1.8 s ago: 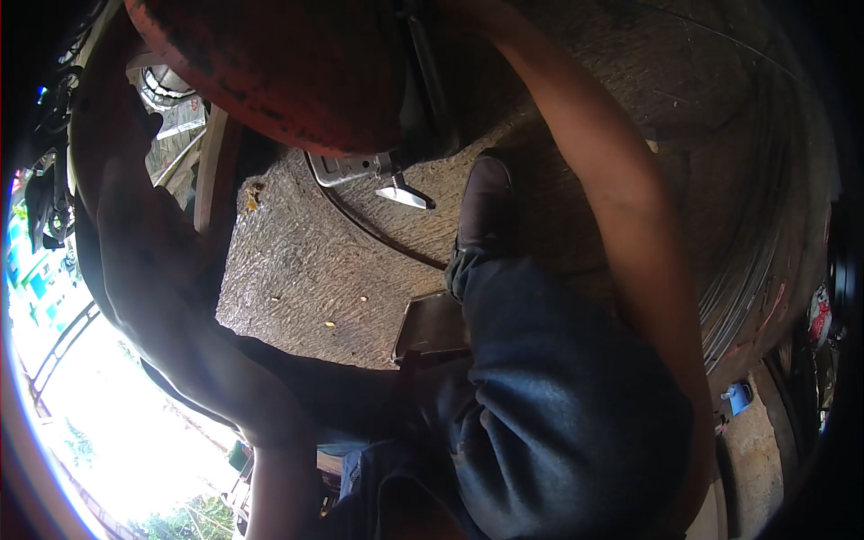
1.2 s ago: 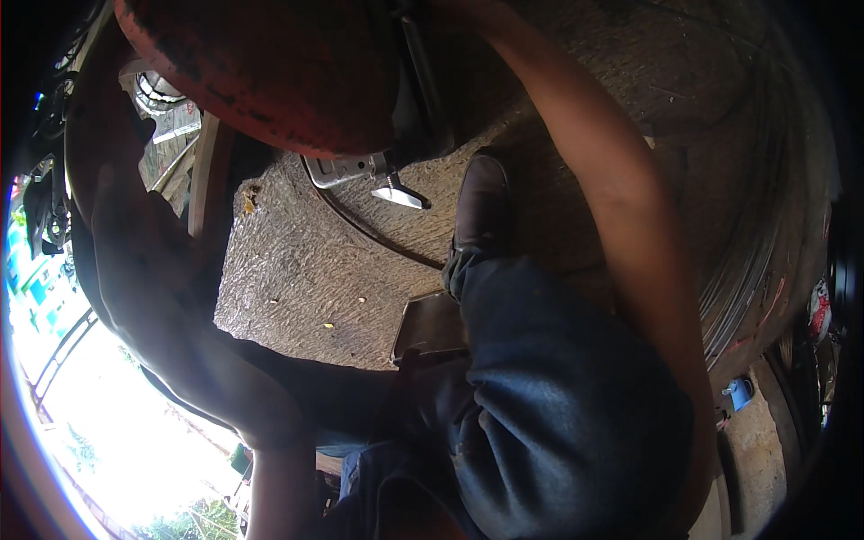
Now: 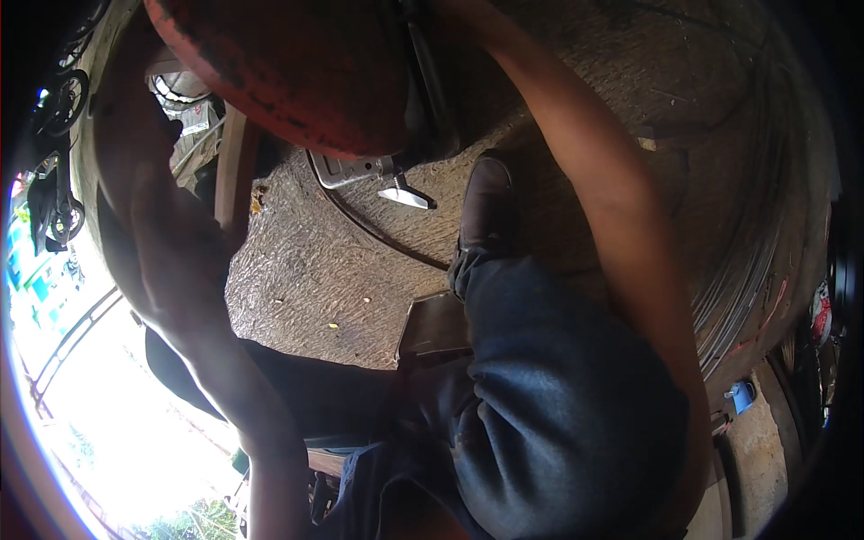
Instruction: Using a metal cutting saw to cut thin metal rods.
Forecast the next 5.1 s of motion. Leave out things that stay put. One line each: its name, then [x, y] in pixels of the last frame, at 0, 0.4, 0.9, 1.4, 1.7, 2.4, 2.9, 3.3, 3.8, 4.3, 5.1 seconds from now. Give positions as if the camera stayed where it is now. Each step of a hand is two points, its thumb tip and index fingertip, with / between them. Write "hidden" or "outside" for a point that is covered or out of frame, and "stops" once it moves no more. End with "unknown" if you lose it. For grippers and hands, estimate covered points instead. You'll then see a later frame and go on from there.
red metal chop saw: hidden [289, 77] [239, 134] [299, 99] [324, 87] [350, 69] [239, 206] [247, 181] [223, 226] [232, 204] [328, 80]
thin metal rods: [197, 146] [223, 124] stops
right hand: [424, 1]/[420, 5] [443, 22]/outside [488, 167]/[514, 136] [423, 162]/[415, 160] [406, 171]/[415, 155] [422, 160]/[430, 149] [423, 167]/[426, 169] [414, 157]/[423, 152] [429, 151]/[417, 151] [410, 174]/[421, 165] [430, 135]/[427, 145]

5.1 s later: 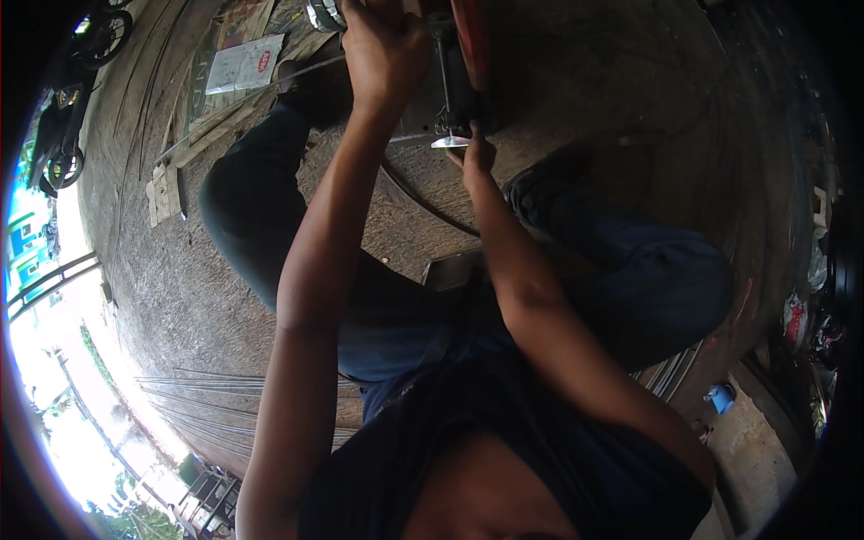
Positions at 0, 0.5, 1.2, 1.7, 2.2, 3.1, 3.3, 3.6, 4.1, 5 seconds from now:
red metal chop saw: [439, 47] [442, 50] [437, 62] [435, 54] [436, 52] [411, 5] outside outside outside outside
left hand: [401, 10]/outside [411, 3]/outside [405, 15]/outside [403, 17]/outside [415, 8]/outside outside outside outside outside outside
right hand: [471, 119]/[463, 131] [475, 103]/[487, 111] [483, 106]/[488, 116] [486, 108]/[492, 110] [481, 105]/[496, 118] outside outside outside outside outside

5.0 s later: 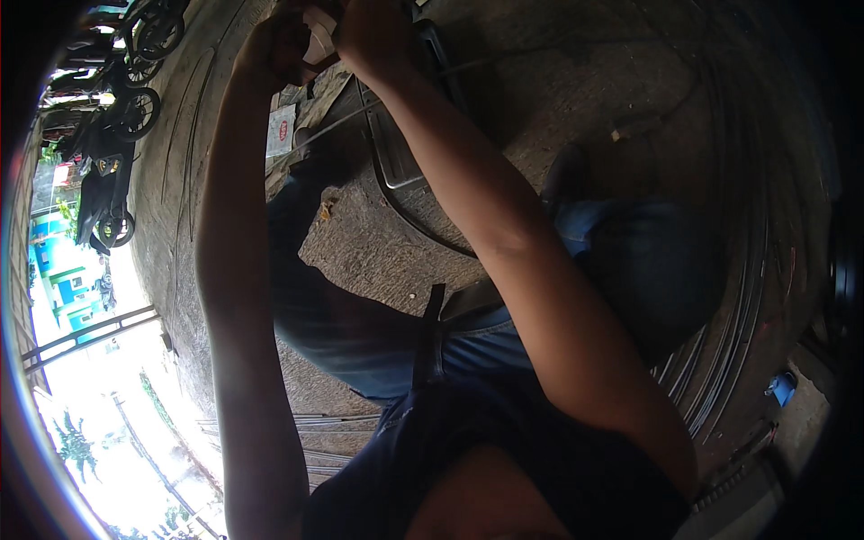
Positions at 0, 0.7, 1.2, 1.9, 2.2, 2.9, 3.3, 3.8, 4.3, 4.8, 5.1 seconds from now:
red metal chop saw: [346, 65] [344, 69] [355, 67] [366, 66] [368, 66] [369, 68] [368, 71] stops
left hand: [300, 12]/outside [298, 27]/[315, 19] [312, 46]/[320, 47] [337, 61]/[336, 69] [342, 67]/[343, 73] [348, 75]/[352, 74] [349, 72]/[353, 76] unknown
right hand: [327, 5]/[370, 4] [321, 20]/[364, 6] [345, 36]/[368, 8] [378, 56]/[397, 15] [376, 62]/[397, 25] [383, 70]/[405, 31] [383, 69]/[406, 30] [387, 66]/[405, 35] [383, 66]/[408, 28] [378, 70]/[400, 36] [380, 69]/[404, 37]

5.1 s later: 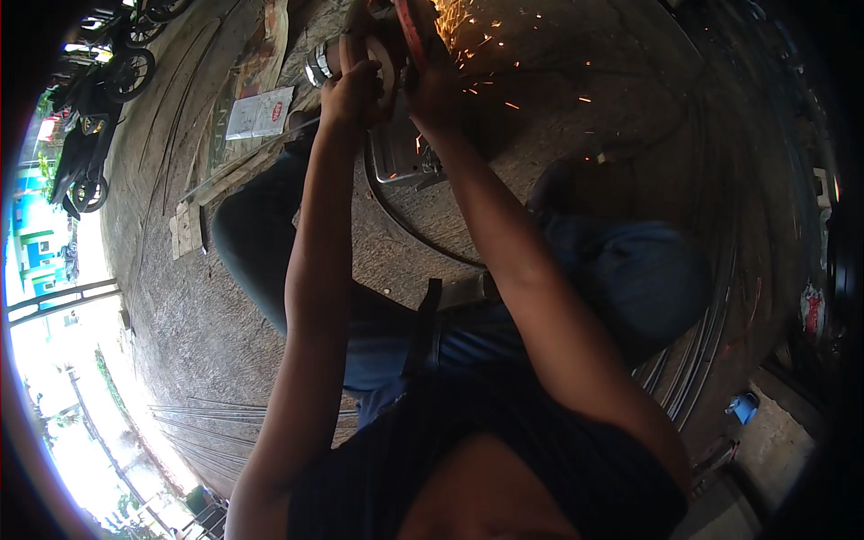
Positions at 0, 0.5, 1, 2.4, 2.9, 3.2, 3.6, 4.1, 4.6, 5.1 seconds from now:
red metal chop saw: [386, 67] [386, 68] [388, 72] [391, 76] [391, 79] [390, 80] stops

